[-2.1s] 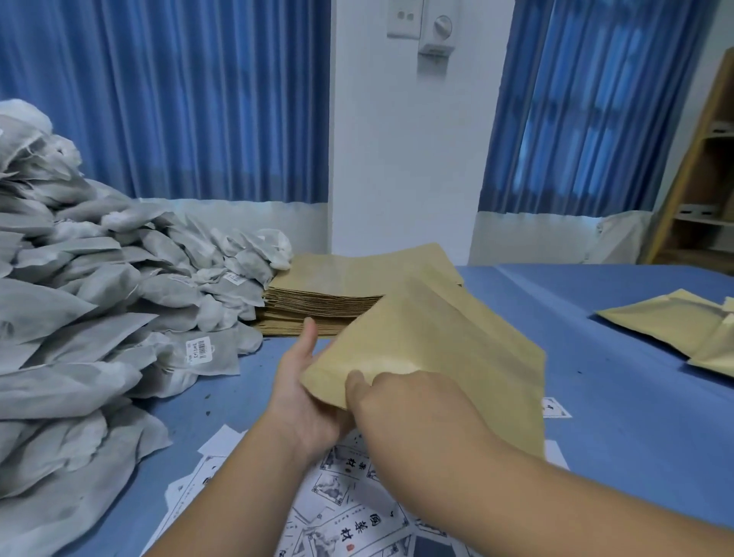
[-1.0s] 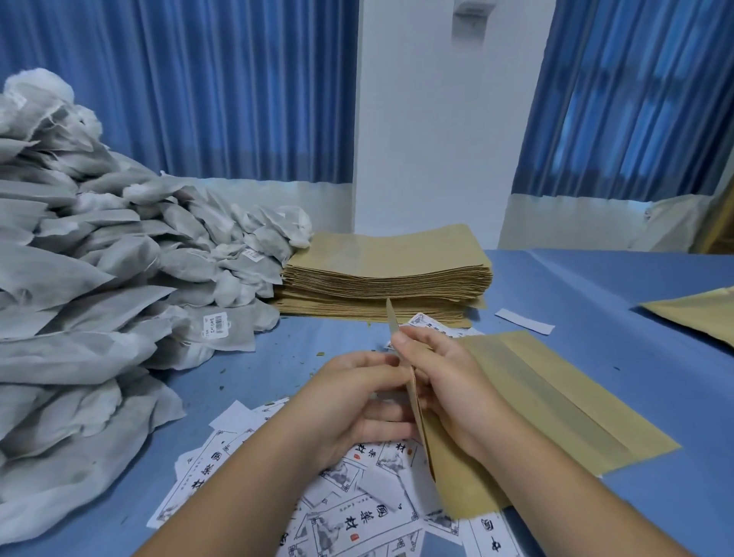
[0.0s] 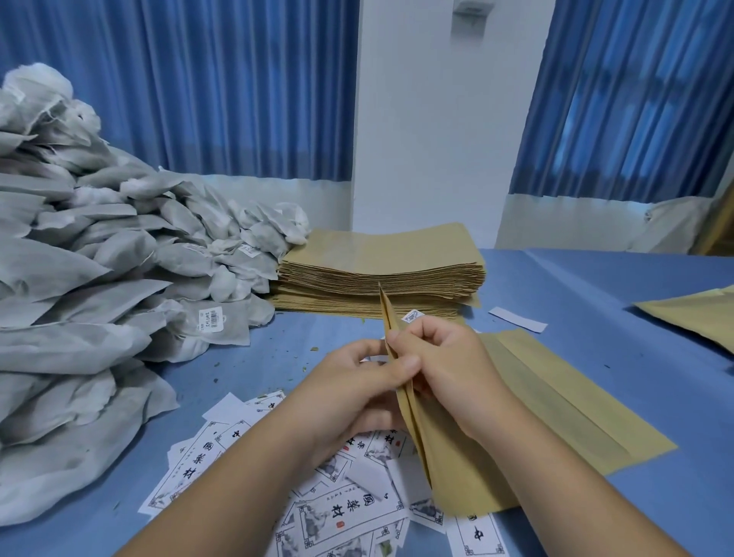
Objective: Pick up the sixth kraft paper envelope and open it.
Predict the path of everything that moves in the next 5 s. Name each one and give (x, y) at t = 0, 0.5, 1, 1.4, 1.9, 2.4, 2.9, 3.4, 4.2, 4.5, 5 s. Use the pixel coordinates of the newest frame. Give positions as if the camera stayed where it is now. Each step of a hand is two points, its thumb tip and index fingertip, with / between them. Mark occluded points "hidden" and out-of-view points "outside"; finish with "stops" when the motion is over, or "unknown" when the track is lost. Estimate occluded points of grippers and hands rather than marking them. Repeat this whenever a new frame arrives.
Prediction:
kraft paper envelope: (528, 413) (534, 415) (537, 421) (536, 418) (525, 402) (524, 408) (532, 406) (540, 380) (473, 354) (453, 352) (426, 343)
left hand: (417, 362)/(413, 355) (419, 377)/(431, 355) (416, 377)/(439, 369) (415, 379)/(438, 374) (396, 391)/(428, 386) (413, 385)/(437, 375) (413, 370)/(431, 370) (411, 376)/(417, 399) (364, 369)/(367, 365) (395, 359)/(393, 356) (357, 353)/(369, 340)
right hand: (387, 333)/(400, 355) (405, 325)/(429, 350) (410, 328)/(436, 350) (408, 329)/(432, 349) (396, 351)/(418, 382) (409, 349)/(438, 373) (410, 348)/(448, 368) (408, 354)/(451, 362) (404, 267)/(440, 275) (406, 271)/(433, 270) (391, 254)/(361, 264)

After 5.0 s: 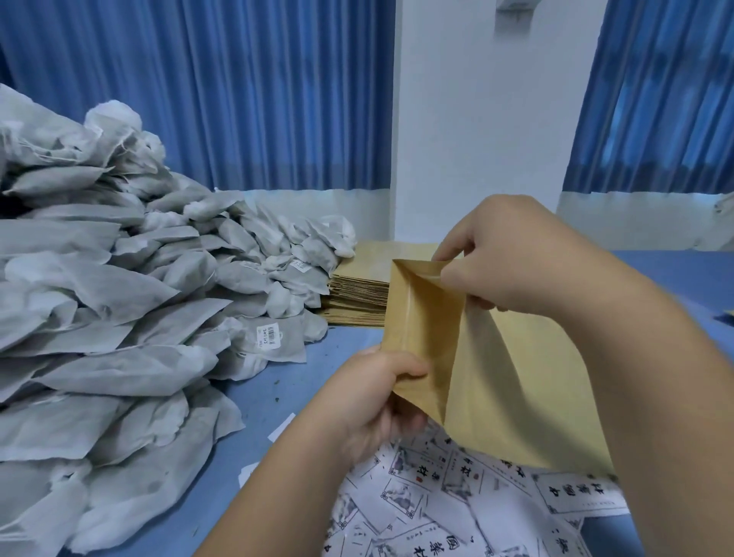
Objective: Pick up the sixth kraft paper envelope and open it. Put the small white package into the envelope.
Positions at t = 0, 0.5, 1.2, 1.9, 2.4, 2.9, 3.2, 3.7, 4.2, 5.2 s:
kraft paper envelope: (505, 368) (509, 380) (517, 374) (533, 367) (534, 365) (526, 367) (529, 368) (538, 365) (523, 385) (516, 376)
small white package: (266, 302) (266, 302) (276, 301) (301, 279) (396, 372) (404, 372) (395, 368) (406, 301) (444, 343) hidden
left hand: (424, 376)/(433, 361) (398, 315)/(403, 317) (260, 305)/(266, 280) (291, 268)/(302, 274) (399, 388)/(384, 357) (415, 385)/(383, 365) (395, 373)/(377, 350) (395, 317)/(395, 295) (447, 331)/(415, 308) (454, 345)/(452, 350)
right hand: (464, 272)/(431, 283) (466, 290)/(436, 303) (467, 292)/(439, 309) (485, 283)/(455, 296) (488, 287)/(458, 297) (477, 290)/(451, 301) (480, 293)/(453, 308) (483, 292)/(468, 306) (468, 291)/(442, 307) (463, 276)/(433, 294)

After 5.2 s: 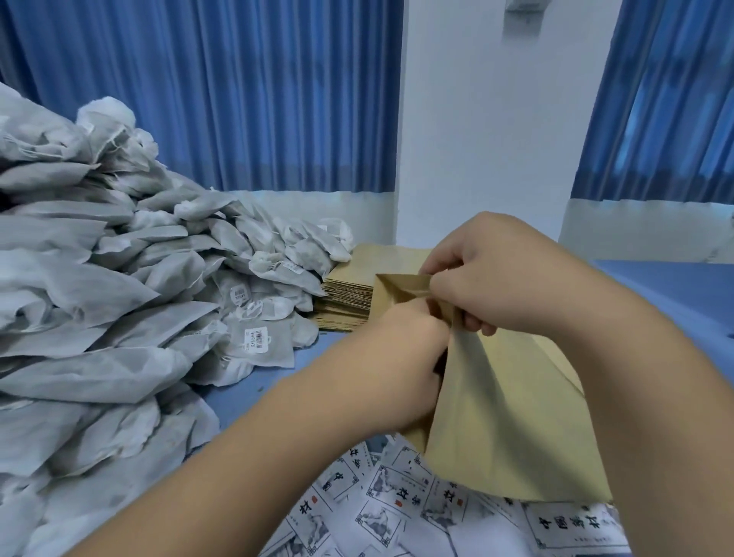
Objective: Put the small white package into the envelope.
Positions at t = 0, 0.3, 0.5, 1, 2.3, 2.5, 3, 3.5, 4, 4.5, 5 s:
kraft paper envelope: (505, 396) (503, 372) (496, 355) (498, 358) (494, 363) (502, 361) (505, 360) (516, 357) (521, 356) (527, 357) (528, 353)
small white package: hidden hidden hidden (453, 335) (444, 345) (451, 344) (456, 345) (467, 341) (469, 341) (473, 340) hidden
small white package with barcode label: (259, 342) (259, 342) (259, 342) hidden (265, 329) (285, 304) (375, 352) (384, 368) (381, 364) (356, 309) (447, 345)
left hand: (441, 358)/(439, 364) (447, 355)/(455, 368) (434, 354)/(437, 365) (343, 305)/(379, 309) (270, 307)/(264, 302) (295, 287)/(289, 295) (386, 378)/(398, 340) (397, 384)/(412, 331) (383, 379)/(376, 355) (337, 322)/(346, 300) (418, 345)/(427, 321)
right hand: (451, 285)/(420, 304) (444, 249)/(411, 269) (427, 254)/(394, 274) (466, 266)/(436, 274) (455, 272)/(426, 279) (460, 268)/(429, 275) (465, 268)/(435, 277) (477, 267)/(449, 276) (480, 265)/(451, 272) (482, 265)/(454, 271) (483, 266)/(456, 277)

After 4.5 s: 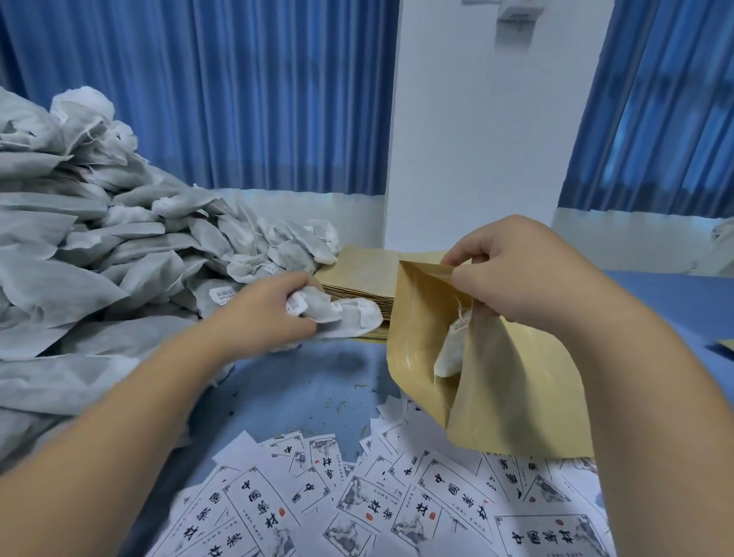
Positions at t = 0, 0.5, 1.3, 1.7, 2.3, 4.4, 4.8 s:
kraft paper envelope: (505, 368) (506, 364) (492, 385) (495, 377) (497, 355) (424, 278) (425, 293)
small white package with barcode label: (335, 314) (424, 353) (420, 366) (398, 374) (417, 356) hidden (432, 283)
left hand: (316, 326)/(326, 304) (396, 352)/(405, 328) (451, 352)/(430, 317) (420, 345)/(442, 318) (386, 393)/(447, 305) (439, 288)/(447, 290) (318, 282)/(324, 289)
right hand: (463, 272)/(434, 277) (463, 273)/(436, 284) (428, 294)/(410, 302) (449, 287)/(423, 300) (453, 261)/(426, 265) (441, 212)/(428, 222) (447, 231)/(437, 226)

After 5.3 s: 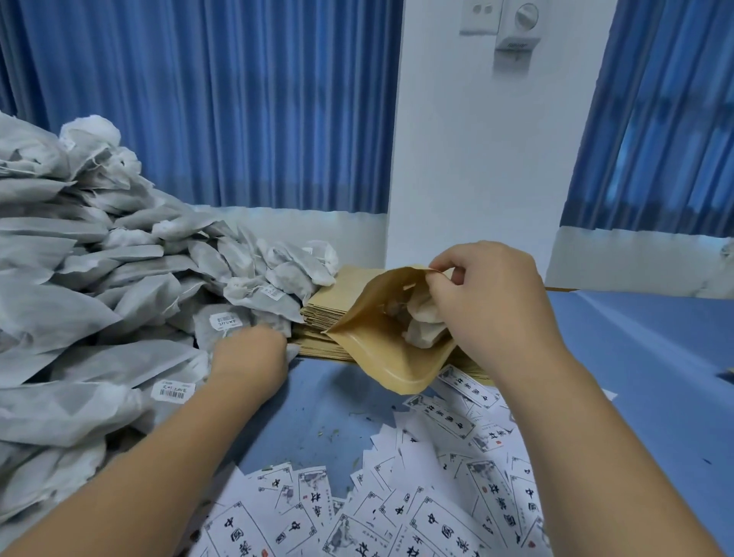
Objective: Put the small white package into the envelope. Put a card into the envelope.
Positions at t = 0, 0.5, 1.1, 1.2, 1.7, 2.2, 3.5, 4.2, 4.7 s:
kraft paper envelope: (419, 325) (422, 326) (429, 325) (421, 311) (436, 313) (435, 315) (437, 319) (444, 320) (445, 312)
small white package: (287, 351) (338, 297) (421, 304) (422, 305) (426, 309) (430, 313) (442, 338) (442, 336) (434, 344)
white printed card: hidden hidden hidden hidden hidden hidden (425, 410) (492, 363) (440, 324)
left hand: (293, 341)/(272, 352) (339, 276)/(318, 297) (420, 306)/(400, 314) (422, 317)/(417, 313) (435, 336)/(439, 350) (396, 297)/(422, 286) (402, 310)/(407, 285) (402, 301)/(404, 279) (411, 299)/(410, 277)
right hand: (437, 268)/(424, 267) (441, 273)/(426, 273) (437, 270)/(425, 270) (431, 272)/(419, 276) (444, 260)/(431, 261) (476, 254)/(457, 244) (444, 418)/(432, 415) (523, 372)/(522, 372) (467, 346)/(466, 337)

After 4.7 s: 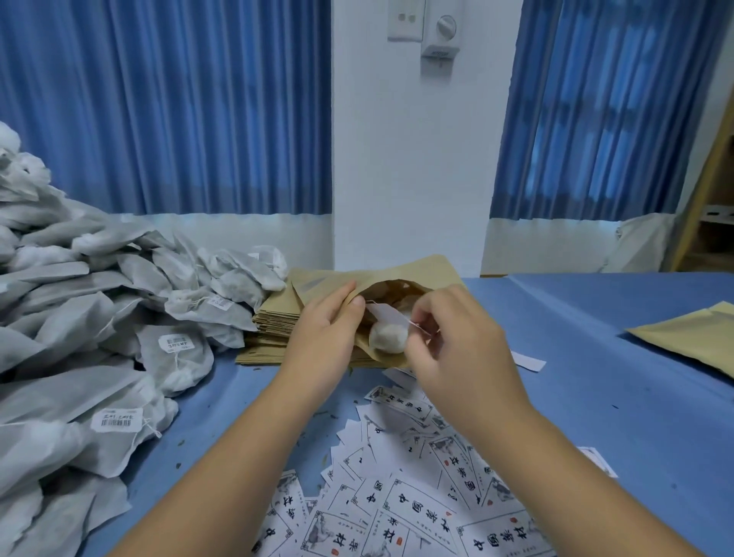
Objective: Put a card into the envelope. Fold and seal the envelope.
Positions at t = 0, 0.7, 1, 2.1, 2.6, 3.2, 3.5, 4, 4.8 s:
kraft paper envelope: (396, 304) (386, 293) (396, 290) (357, 412) (353, 453) (389, 498) (393, 503) (397, 495) (396, 494)
left hand: (363, 295)/(360, 275) (356, 286)/(368, 264) (344, 272)/(368, 258) (292, 459)/(314, 398) (224, 455)/(262, 411) (288, 502)/(332, 483) outside/(387, 533) outside outside
right hand: (417, 333)/(416, 325) (363, 331)/(365, 337) (383, 313)/(364, 316) (327, 458)/(336, 446) (292, 555)/(267, 508) outside/(419, 516) outside outside outside

